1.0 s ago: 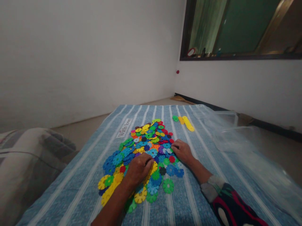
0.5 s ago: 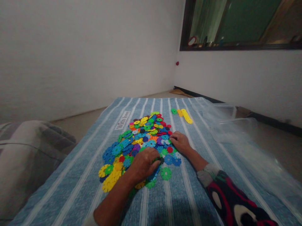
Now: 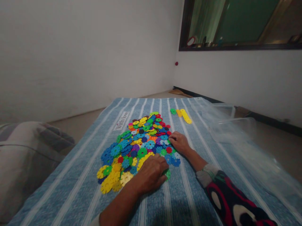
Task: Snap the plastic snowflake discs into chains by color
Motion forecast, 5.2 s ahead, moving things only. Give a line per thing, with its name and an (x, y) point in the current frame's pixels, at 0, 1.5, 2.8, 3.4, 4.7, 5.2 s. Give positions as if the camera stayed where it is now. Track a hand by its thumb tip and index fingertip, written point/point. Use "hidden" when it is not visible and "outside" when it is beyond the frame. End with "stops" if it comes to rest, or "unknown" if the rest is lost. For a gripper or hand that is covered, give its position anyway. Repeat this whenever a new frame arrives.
green snowflake disc: (167, 175) (160, 152) (164, 140) (164, 140) (161, 145) (158, 149)
left hand: (165, 177)/(165, 175) (156, 152)/(157, 152) (152, 151)/(154, 150) (150, 163)/(155, 153) (152, 153)/(149, 158) (154, 149)/(156, 150)
right hand: (170, 139)/(168, 141) (163, 142)/(163, 144) (166, 139)/(166, 141) (167, 139)/(167, 141) (163, 143)/(163, 144) (159, 147)/(159, 148)

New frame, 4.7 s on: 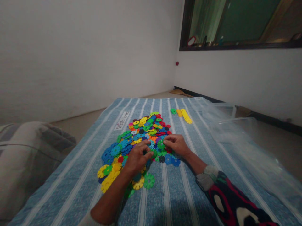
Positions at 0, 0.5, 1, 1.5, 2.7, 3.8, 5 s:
green snowflake disc: (161, 144) (157, 149) (157, 150) (173, 121) (173, 113) stops
left hand: (152, 153)/(149, 157) (154, 149)/(156, 150) (154, 150)/(157, 150) (147, 148)/(149, 147) (145, 149)/(147, 147) (147, 149)/(150, 150) (154, 155)/(156, 150)
right hand: (163, 142)/(163, 144) (159, 147)/(159, 147) (159, 148)/(159, 149) (174, 120)/(173, 122) (176, 111)/(174, 110) (169, 134)/(166, 134) (168, 141)/(166, 143)

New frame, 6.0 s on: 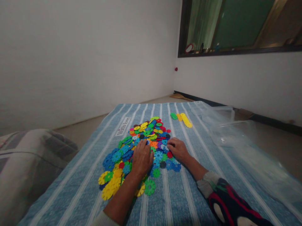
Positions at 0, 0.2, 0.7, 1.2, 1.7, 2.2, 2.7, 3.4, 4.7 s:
green snowflake disc: (152, 151) (152, 151) (147, 151) (158, 152) (167, 136) (174, 117) stops
left hand: (151, 152)/(151, 149) (151, 153)/(150, 149) (151, 150)/(150, 152) (155, 152)/(155, 154) (152, 153)/(154, 151) (149, 155)/(152, 153) (149, 157)/(151, 153) stops
right hand: (169, 146)/(167, 148) (169, 146)/(167, 148) (167, 144)/(165, 146) (160, 151)/(158, 153) (171, 136)/(168, 137) (178, 116)/(177, 118) (177, 115)/(177, 117) (179, 119)/(181, 120) (178, 120)/(180, 119)

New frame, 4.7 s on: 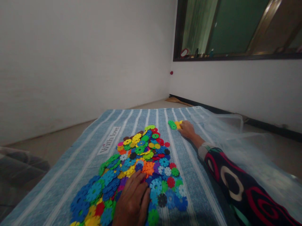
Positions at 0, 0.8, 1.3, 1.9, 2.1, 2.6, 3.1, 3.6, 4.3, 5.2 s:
left hand: (147, 190)/(149, 185) (147, 190)/(149, 185) (147, 191)/(149, 185) (147, 189)/(149, 187) (147, 189)/(149, 187) (147, 186)/(148, 185) (139, 183)/(139, 189) (131, 183)/(133, 186) (133, 191)/(131, 197) (133, 191)/(130, 198)
right hand: (178, 129)/(180, 128) (179, 129)/(181, 129) (180, 129)/(181, 128) (181, 130)/(180, 129) (178, 137)/(177, 136) (170, 156)/(167, 156) (172, 165)/(169, 166) (172, 166)/(169, 167) (171, 165)/(169, 167) (188, 138)/(193, 134)

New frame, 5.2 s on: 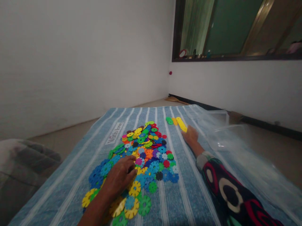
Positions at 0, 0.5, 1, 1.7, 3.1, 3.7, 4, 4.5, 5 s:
yellow snowflake disc: hidden hidden hidden hidden (144, 174) (145, 173) (144, 171) (148, 169) (148, 169)
left hand: (136, 169)/(133, 175) (136, 169)/(133, 174) (136, 168)/(133, 173) (137, 169)/(135, 175) (133, 176)/(133, 177) (137, 177)/(135, 178) (143, 171)/(138, 174) (146, 172)/(143, 173) (148, 169)/(143, 172)
right hand: (183, 132)/(188, 129) (182, 130)/(185, 127) (182, 129)/(185, 127) (182, 130)/(186, 126) (149, 178)/(150, 178) (150, 175)/(151, 178) (151, 172)/(150, 173) (153, 166)/(150, 168) (149, 168)/(148, 170)

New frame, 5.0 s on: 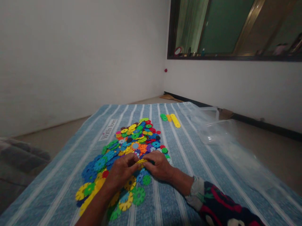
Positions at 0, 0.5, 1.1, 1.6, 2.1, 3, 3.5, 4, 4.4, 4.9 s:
yellow snowflake disc: (141, 163) (141, 161) (143, 160) (177, 126) stops
left hand: (141, 163)/(136, 166) (142, 162)/(139, 164) (143, 161)/(142, 163) (141, 160)/(141, 163) (140, 162)/(140, 167) (141, 163)/(141, 168) stops
right hand: (142, 163)/(142, 165) (142, 162)/(141, 163) (144, 161)/(140, 159) (181, 126)/(177, 123) (180, 125)/(176, 123) (175, 129)/(180, 122) (175, 128)/(179, 123) (177, 129)/(181, 121) (177, 135)/(179, 127) (162, 148)/(161, 147)

